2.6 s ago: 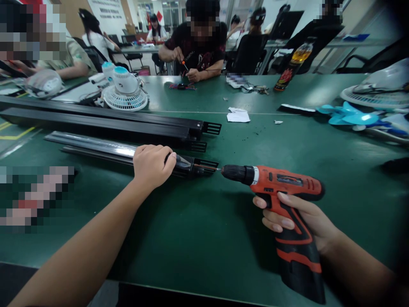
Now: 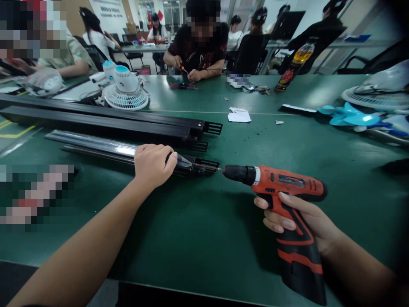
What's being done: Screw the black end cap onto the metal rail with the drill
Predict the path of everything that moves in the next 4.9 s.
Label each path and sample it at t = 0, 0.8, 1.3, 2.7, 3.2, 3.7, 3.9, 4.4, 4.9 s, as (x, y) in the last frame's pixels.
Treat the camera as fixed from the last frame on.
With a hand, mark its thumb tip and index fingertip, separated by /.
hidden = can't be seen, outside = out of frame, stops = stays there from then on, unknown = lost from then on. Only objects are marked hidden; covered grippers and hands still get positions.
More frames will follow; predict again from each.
right hand: (275, 194)/(264, 207) (275, 195)/(262, 206) (273, 194)/(263, 207) (275, 194)/(262, 206) (273, 193)/(262, 205) (270, 193)/(262, 202) (271, 192)/(263, 200) (271, 193)/(262, 195) (270, 193)/(262, 193)

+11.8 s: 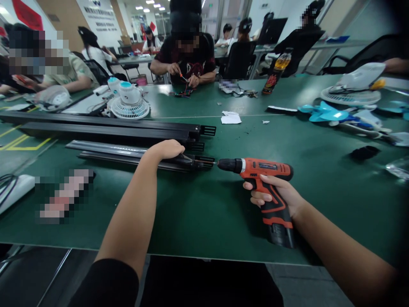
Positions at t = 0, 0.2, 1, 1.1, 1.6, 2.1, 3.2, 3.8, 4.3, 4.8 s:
left hand: (182, 151)/(177, 157) (180, 152)/(177, 157) (179, 151)/(180, 156) (179, 151)/(181, 156) (178, 151)/(180, 154) (178, 150)/(179, 153) (178, 155)/(179, 155) (98, 166)/(103, 178) outside (185, 287)/(184, 296)

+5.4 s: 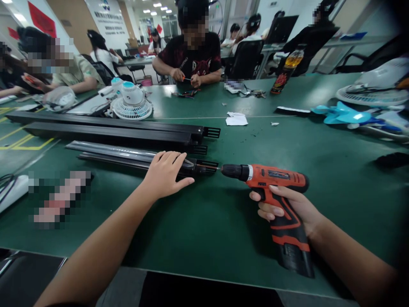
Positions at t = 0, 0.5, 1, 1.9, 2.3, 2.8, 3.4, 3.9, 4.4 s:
left hand: (192, 177)/(186, 154) (193, 174)/(183, 161) (185, 172)/(183, 158) (185, 167)/(182, 158) (180, 162)/(182, 159) (181, 163)/(183, 158) (181, 162)/(183, 158) (185, 163)/(186, 158) (186, 165)/(179, 159)

